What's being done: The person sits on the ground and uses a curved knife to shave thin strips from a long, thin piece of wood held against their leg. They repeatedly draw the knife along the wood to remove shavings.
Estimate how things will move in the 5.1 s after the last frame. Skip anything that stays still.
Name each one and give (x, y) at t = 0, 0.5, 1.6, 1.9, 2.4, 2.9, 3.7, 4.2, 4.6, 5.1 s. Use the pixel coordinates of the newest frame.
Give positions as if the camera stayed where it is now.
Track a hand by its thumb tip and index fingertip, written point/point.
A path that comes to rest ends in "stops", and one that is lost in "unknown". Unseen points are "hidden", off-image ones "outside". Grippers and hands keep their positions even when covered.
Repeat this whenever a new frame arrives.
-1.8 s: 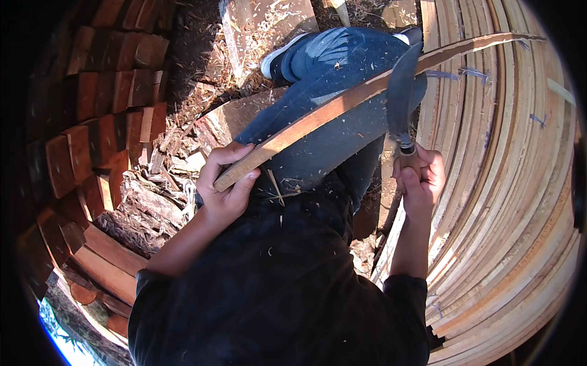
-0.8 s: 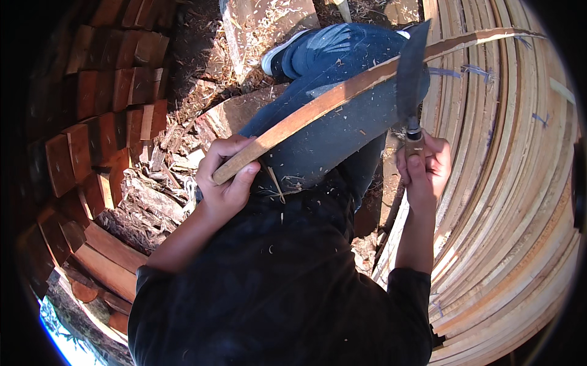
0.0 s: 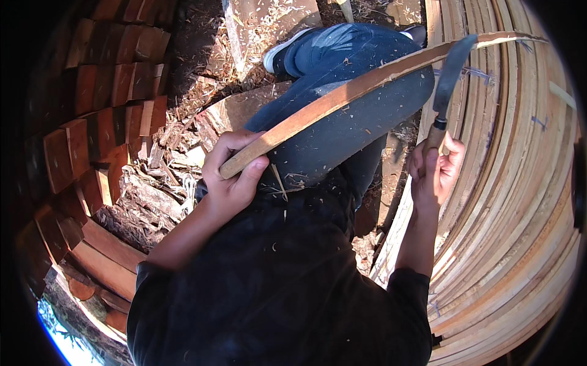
curved knife with wooden handle: (443, 98) (418, 94) (389, 106) (401, 97) (419, 99) (438, 100) (406, 96) (383, 106) (431, 97) (457, 94)
left hand: (263, 160)/(257, 141) (262, 159)/(256, 141) (260, 165)/(240, 157) (260, 164)/(239, 155) (257, 160)/(238, 154) (256, 160)/(238, 152) stops
right hand: (424, 159)/(434, 134) (416, 160)/(426, 132) (394, 172)/(401, 148) (415, 159)/(425, 137) (422, 159)/(425, 137) (424, 163)/(434, 134) (405, 161)/(415, 135) (401, 178)/(409, 146) (419, 168)/(429, 140) (413, 170)/(434, 138)

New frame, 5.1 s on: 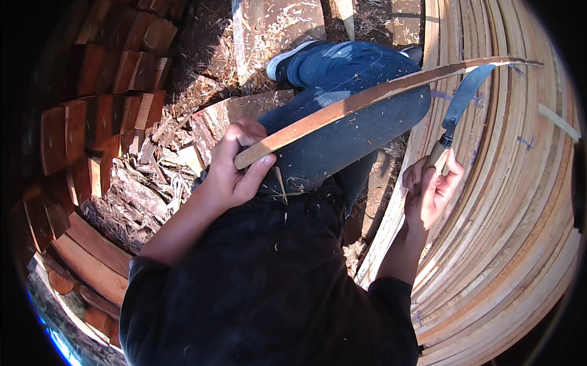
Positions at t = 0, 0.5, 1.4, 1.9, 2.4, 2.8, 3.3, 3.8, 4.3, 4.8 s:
curved knife with wooden handle: (453, 116) (437, 118) (435, 111) (442, 111) (405, 118) (456, 115) (440, 109) (387, 128) (357, 130) (349, 141)
right hand: (409, 180)/(429, 153) (409, 175)/(425, 153) (420, 174)/(437, 148) (399, 187)/(413, 155) (396, 179)/(415, 155) (424, 172)/(446, 147) (401, 180)/(415, 147) (388, 184)/(404, 158) (373, 189)/(390, 161) (364, 197)/(376, 170)

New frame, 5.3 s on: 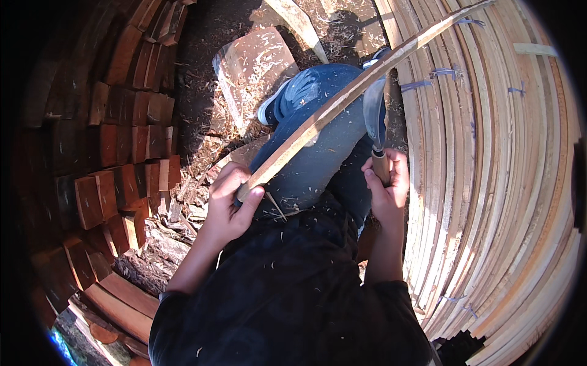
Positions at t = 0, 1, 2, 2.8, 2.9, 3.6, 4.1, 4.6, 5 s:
long thin wooden strip: (347, 95) (345, 101) (324, 99) (342, 91) (348, 86) (355, 79) stops
curved knife with wooden handle: (373, 126) (364, 133) (352, 100) (360, 88) (371, 80) (343, 130) (361, 104) (372, 93) (381, 90)
left hand: (261, 189)/(255, 188) (291, 168)/(273, 179) (269, 121)/(251, 167) (278, 128)/(257, 173) (276, 130)/(257, 174) (253, 159)/(247, 169) (253, 149)/(243, 161) (262, 148)/(252, 160) (267, 145)/(254, 159)
right hand: (368, 170)/(378, 153) (360, 166)/(362, 161) (356, 129)/(369, 137) (378, 107)/(390, 123) (385, 101)/(394, 118) (344, 154)/(347, 150) (366, 127)/(372, 134) (378, 105)/(393, 112) (385, 101)/(399, 107)

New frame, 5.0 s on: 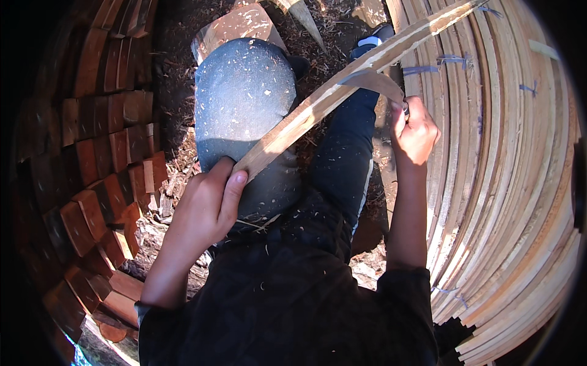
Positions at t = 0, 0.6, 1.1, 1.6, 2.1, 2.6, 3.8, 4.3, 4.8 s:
long thin wooden strip: (353, 73) (370, 66) (418, 50) (404, 65) (388, 51) (367, 83) (342, 113) (320, 121) (316, 120)
curved knife with wooden handle: (385, 85) (343, 121) (384, 137) (362, 140) (369, 130) (370, 111) (330, 146) (319, 150) (313, 151)
left hand: (242, 170)/(230, 184) (248, 166)/(235, 177) (274, 193)/(255, 155) (219, 213)/(213, 192) (185, 213)/(176, 205) (211, 215)/(203, 203) (214, 222)/(210, 207) stops
right hand: (388, 100)/(406, 108) (337, 140)/(324, 157) (371, 158)/(362, 171) (356, 160)/(354, 170) (360, 152)/(356, 162) (372, 129)/(378, 135) (333, 166)/(345, 176) (322, 160)/(350, 163) (304, 176)/(324, 176)

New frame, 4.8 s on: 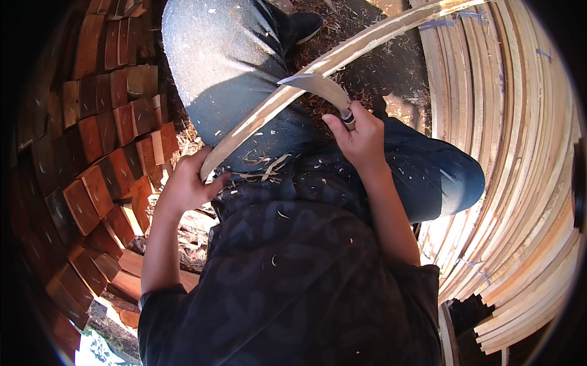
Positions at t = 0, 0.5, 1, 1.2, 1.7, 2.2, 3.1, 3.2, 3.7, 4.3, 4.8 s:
long thin wooden strip: (332, 61) (320, 58) (320, 56) (314, 58) (310, 61) (313, 60) (325, 65) (325, 63) (327, 58) (322, 63) (328, 61)
curved knife with wooden handle: (331, 91) (305, 88) (410, 70) (295, 105) (319, 94) (362, 69) (408, 60) (384, 65) (353, 77) (325, 88) (366, 56)
left hand: (226, 176)/(218, 159) (223, 174)/(219, 153) (222, 175)/(217, 157) (222, 176)/(217, 158) (222, 175)/(218, 156) (220, 175)/(215, 157) (221, 159)/(211, 166) (220, 159)/(211, 167) stops
right hand: (323, 119)/(346, 120) (320, 111)/(331, 107) (394, 92)/(387, 101) (312, 121)/(329, 123) (335, 108)/(345, 115) (361, 89)/(360, 98) (391, 78)/(387, 92) (376, 85)/(376, 96) (357, 83)/(368, 98) (340, 95)/(365, 107) (366, 73)/(382, 98)

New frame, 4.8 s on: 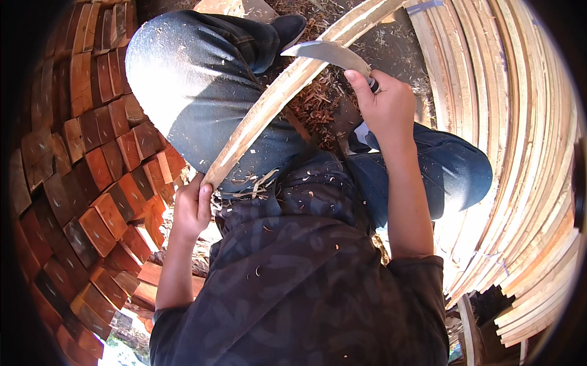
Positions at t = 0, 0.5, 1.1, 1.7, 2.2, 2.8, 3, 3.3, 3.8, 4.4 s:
long thin wooden strip: (307, 67) (315, 66) (337, 48) (326, 63) (338, 61) (329, 65) (327, 65) (340, 56) (326, 70) (345, 56)
curved knife with wooden handle: (343, 57) (351, 59) (361, 65) (361, 62) (409, 49) (348, 64) (352, 60) (452, 30) (353, 63) (500, 51)
left hand: (209, 181)/(208, 189) (212, 181)/(209, 190) (213, 181)/(211, 188) (212, 183)/(211, 188) (227, 188)/(212, 190) (225, 184)/(212, 187) stops
right hand: (343, 76)/(368, 98) (358, 71)/(385, 85) (361, 85)/(379, 98) (373, 80)/(381, 97) (401, 72)/(403, 92) (348, 85)/(371, 96) (355, 76)/(379, 86) (444, 50)/(443, 82) (360, 81)/(388, 98) (494, 71)/(488, 104)

